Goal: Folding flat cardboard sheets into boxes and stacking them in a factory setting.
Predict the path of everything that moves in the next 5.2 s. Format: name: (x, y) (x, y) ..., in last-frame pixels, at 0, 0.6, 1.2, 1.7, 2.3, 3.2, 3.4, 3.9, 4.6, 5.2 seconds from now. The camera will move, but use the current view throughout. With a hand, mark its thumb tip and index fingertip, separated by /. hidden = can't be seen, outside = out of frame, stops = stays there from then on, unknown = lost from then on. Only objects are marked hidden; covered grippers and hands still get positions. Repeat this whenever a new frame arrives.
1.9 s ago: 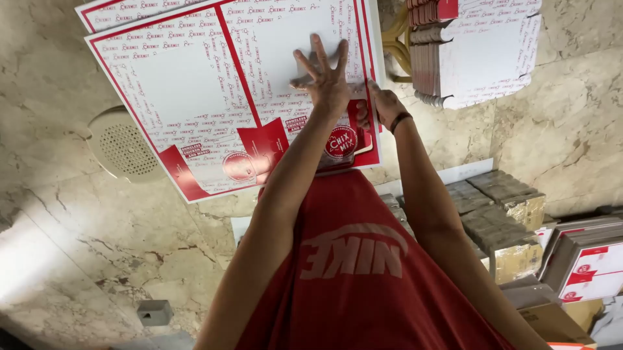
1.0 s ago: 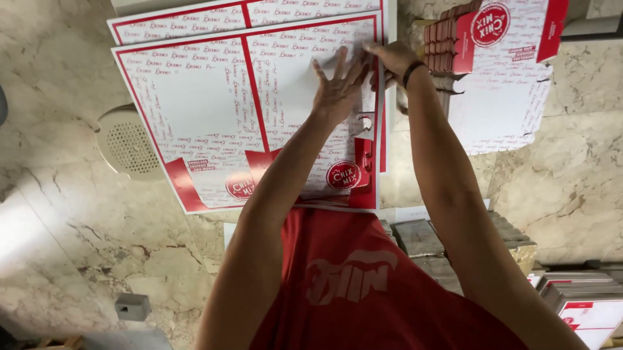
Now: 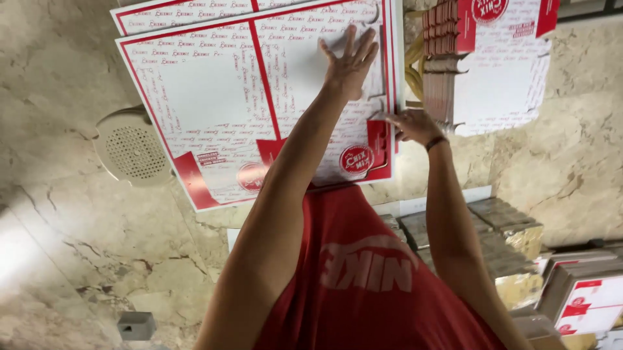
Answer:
red and white printed cardboard sheets: (270, 103) (277, 103) (277, 121) (281, 117) (281, 109) (279, 89) (278, 83) (273, 106) (276, 109) (280, 104)
left hand: (354, 87)/(379, 42) (302, 176)/(319, 131) (309, 147)/(334, 115) (284, 172)/(259, 125) (270, 167)/(261, 125) (232, 184)/(244, 133) (238, 184)/(243, 134) (218, 162)/(247, 135) (185, 151)/(189, 147) (208, 154)/(200, 153)
right hand: (387, 112)/(391, 122) (323, 182)/(316, 180) (325, 187)/(322, 199) (281, 190)/(280, 192) (272, 198)/(269, 197) (232, 194)/(231, 193) (225, 193)/(225, 203) (186, 206)/(210, 192) (203, 224)/(217, 218) (200, 157)/(210, 160)

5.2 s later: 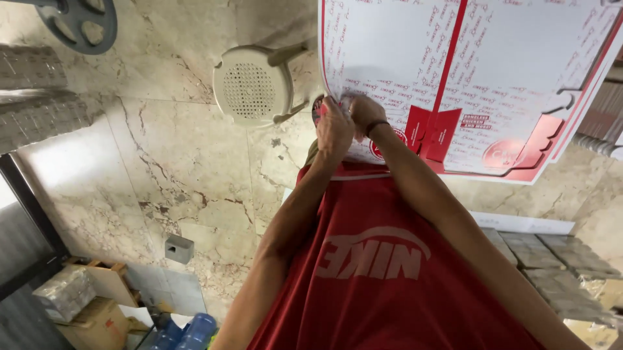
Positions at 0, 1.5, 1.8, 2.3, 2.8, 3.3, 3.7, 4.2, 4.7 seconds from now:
red and white printed cardboard sheets: (446, 73) (440, 60) (443, 63) (437, 67) (437, 74) (439, 76) (440, 76) (444, 78) (449, 75)
left hand: (346, 108)/(337, 105) (306, 60)/(325, 78) (315, 71)/(330, 88) (312, 76)/(323, 93) (331, 97)/(328, 93) (348, 92)/(345, 92) (319, 94)/(322, 99) (315, 96)/(321, 101) (328, 102)/(323, 97)
right hand: (340, 108)/(343, 115) (346, 88)/(349, 91) (338, 75)/(353, 75) (349, 68)/(354, 73) (335, 89)/(334, 74) (341, 93)/(348, 75) (334, 93)/(339, 94) (340, 100)/(341, 88) (338, 97)/(343, 90)

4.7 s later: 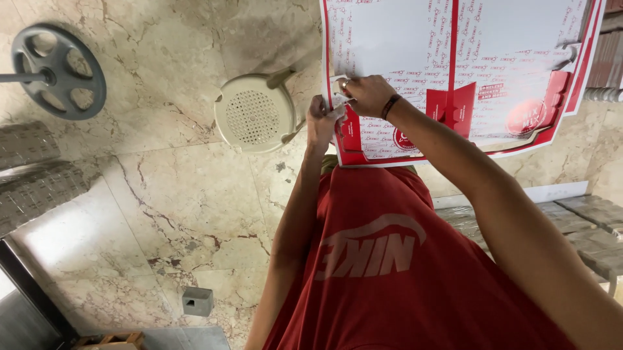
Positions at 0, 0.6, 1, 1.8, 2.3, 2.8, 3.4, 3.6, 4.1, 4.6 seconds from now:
red and white printed cardboard sheets: (453, 56) (450, 56) (451, 55) (454, 52) (445, 53) (434, 54) (457, 58) (450, 57) stops
left hand: (341, 107)/(335, 103) (339, 106)/(330, 79) (345, 108)/(336, 78) (347, 103)/(337, 82) (345, 112)/(324, 92) (345, 128)/(329, 122) (364, 125)/(355, 114) (351, 142)/(328, 125) (409, 100)/(441, 56) (409, 88)/(427, 48)
right hand: (346, 102)/(350, 94) (348, 98)/(347, 78) (348, 98)/(349, 77) (381, 52)/(382, 50) (555, 71)/(555, 70) (598, 23)/(608, 13) (447, 111)/(448, 131) (431, 118)/(442, 127) (436, 121)/(453, 132) (447, 118)/(441, 122)

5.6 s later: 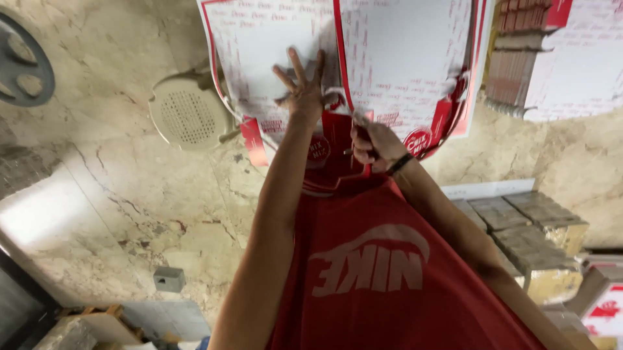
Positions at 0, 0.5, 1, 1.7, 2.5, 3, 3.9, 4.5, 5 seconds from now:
left hand: (332, 98)/(319, 53) (306, 143)/(302, 132) (293, 141)/(284, 127) (249, 119)/(232, 93) (258, 117)/(255, 98) (199, 159)/(173, 147) (354, 105)/(350, 107) (346, 113)/(353, 108) (349, 96)/(356, 106)
right hand: (356, 119)/(352, 137) (331, 121)/(336, 129) (328, 127)/(335, 136) (335, 118)/(341, 132) (323, 122)/(337, 130) (324, 123)/(336, 132) (360, 95)/(368, 113) (356, 97)/(369, 114) (353, 86)/(362, 91)

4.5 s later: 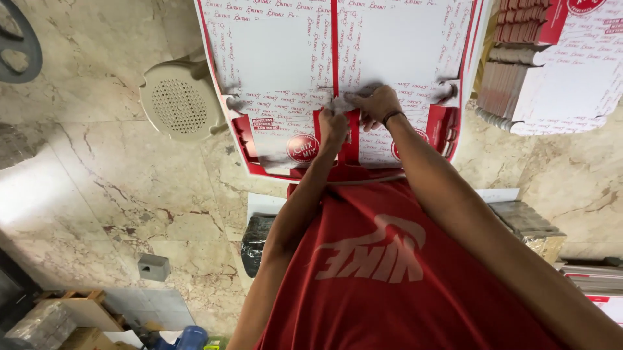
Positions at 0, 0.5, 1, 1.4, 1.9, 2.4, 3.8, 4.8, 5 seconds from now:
red and white printed cardboard sheets: (336, 78) (332, 77) (336, 83) (333, 82) (333, 78) (336, 74) (332, 82) (326, 70) (331, 76)
left hand: (338, 113)/(345, 108) (341, 96)/(348, 107) (347, 107)/(350, 108) (336, 99)/(343, 93) (339, 109)/(338, 96) (357, 87)/(357, 86) (311, 106)/(309, 91) (228, 140)/(233, 134) (247, 141)/(237, 137)
right hand: (348, 98)/(360, 115) (345, 88)/(355, 92) (332, 83)/(355, 93) (346, 85)/(357, 95) (348, 83)/(359, 100) (343, 88)/(357, 97) (384, 97)/(380, 125) (354, 151)/(351, 152) (356, 148)/(347, 149)

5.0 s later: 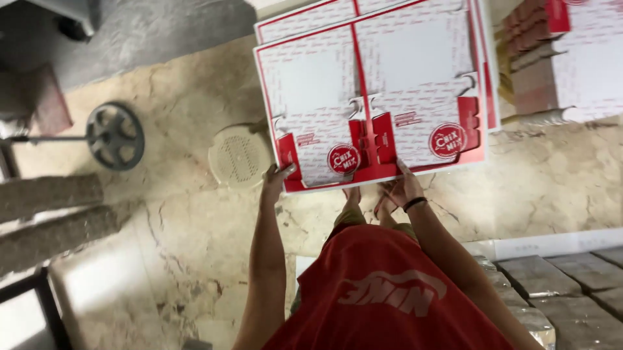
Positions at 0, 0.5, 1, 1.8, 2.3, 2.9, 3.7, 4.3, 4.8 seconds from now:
red and white printed cardboard sheets: (365, 97) (363, 97) (396, 118) (412, 137) (433, 134) (436, 155) (429, 146) (367, 114) (383, 105)
left hand: (298, 164)/(288, 165) (296, 181)/(292, 173) (358, 211)/(357, 209) (341, 122)/(323, 110) (348, 163)/(333, 146) (359, 169)/(368, 174) (365, 144)/(362, 132) (328, 166)/(328, 162) (348, 191)/(354, 187)
right hand: (398, 156)/(390, 161) (404, 162)/(397, 158) (398, 189)/(393, 186) (448, 194)/(447, 191) (473, 211)/(474, 206) (523, 228)/(525, 218) (545, 225)/(539, 209) (476, 91)/(491, 70) (512, 88)/(541, 67)

